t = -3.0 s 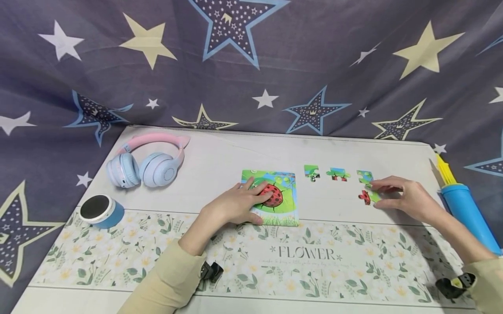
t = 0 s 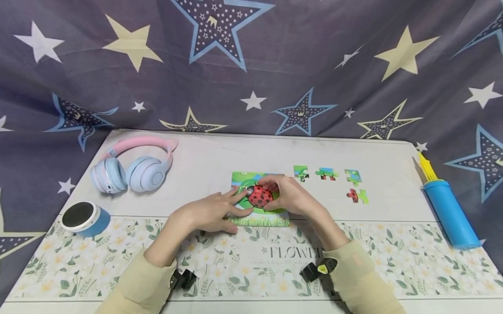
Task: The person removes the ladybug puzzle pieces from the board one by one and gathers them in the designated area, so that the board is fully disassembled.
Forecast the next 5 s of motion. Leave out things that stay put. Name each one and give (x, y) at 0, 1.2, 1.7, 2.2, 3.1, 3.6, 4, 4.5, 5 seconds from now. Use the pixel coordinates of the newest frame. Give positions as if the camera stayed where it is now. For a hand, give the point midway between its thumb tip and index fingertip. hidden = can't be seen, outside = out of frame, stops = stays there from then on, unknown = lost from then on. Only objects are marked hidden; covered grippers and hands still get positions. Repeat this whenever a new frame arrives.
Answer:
red spotted puzzle piece: (261, 196) (261, 196) (260, 195) (278, 188) (329, 190) (331, 191) stops
right hand: (255, 196) (255, 195) (256, 194) (275, 187) (325, 189) (326, 190) (327, 190) (327, 181) (312, 151)

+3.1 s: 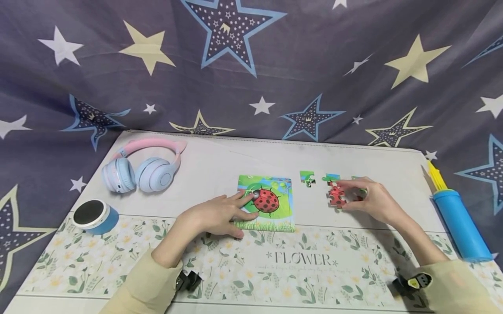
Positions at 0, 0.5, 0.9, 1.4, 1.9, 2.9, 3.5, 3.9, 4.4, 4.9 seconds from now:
right hand: (332, 194) (333, 196) (334, 196) (334, 187) (319, 156) (259, 178) (247, 194) stops

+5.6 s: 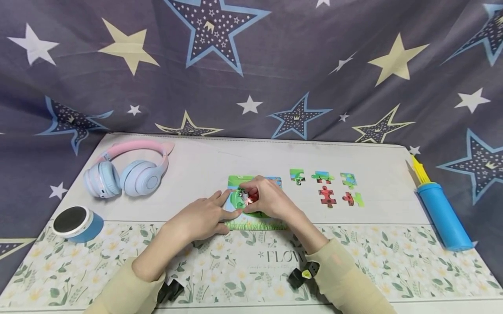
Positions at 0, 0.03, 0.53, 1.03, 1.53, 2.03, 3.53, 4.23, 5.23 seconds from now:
green puzzle piece with ladybug face: (240, 198) (240, 198) (240, 198) (240, 198) (240, 198) (239, 199) (294, 192) (301, 197) (306, 194)
right hand: (235, 198) (236, 198) (237, 197) (237, 198) (236, 198) (235, 198) (291, 191) (297, 196) (288, 178)

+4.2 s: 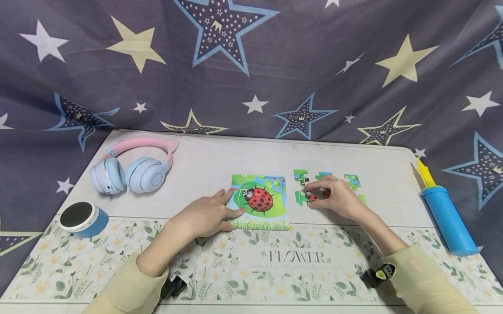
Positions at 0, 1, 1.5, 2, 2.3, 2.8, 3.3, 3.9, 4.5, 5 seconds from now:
left hand: (235, 219) (242, 211) (257, 214) unknown
right hand: (301, 197) (292, 179) (271, 198) (267, 209) stops

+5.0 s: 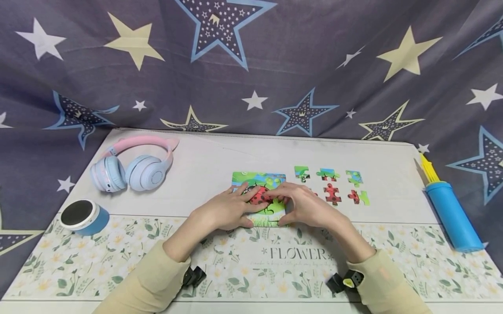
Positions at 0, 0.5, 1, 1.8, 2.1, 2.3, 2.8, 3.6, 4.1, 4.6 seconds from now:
light green grass puzzle corner piece: (276, 213) (278, 205) (313, 202) (364, 215) stops
right hand: (265, 209) (271, 202) (306, 200) (354, 214) (355, 217) (355, 217) (361, 185) (302, 157) (264, 192) (254, 208)

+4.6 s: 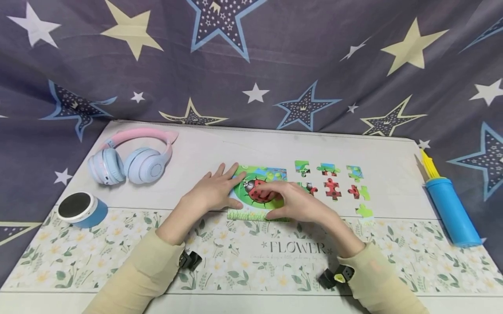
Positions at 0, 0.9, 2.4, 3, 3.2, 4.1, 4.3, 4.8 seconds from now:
green grass puzzle piece with ladybug legs: (258, 212) (258, 212) (259, 210) (313, 199) (324, 203) (339, 213) stops
right hand: (254, 203) (251, 209) (255, 207) (309, 197) (322, 201) (332, 212) (333, 208) (319, 175)

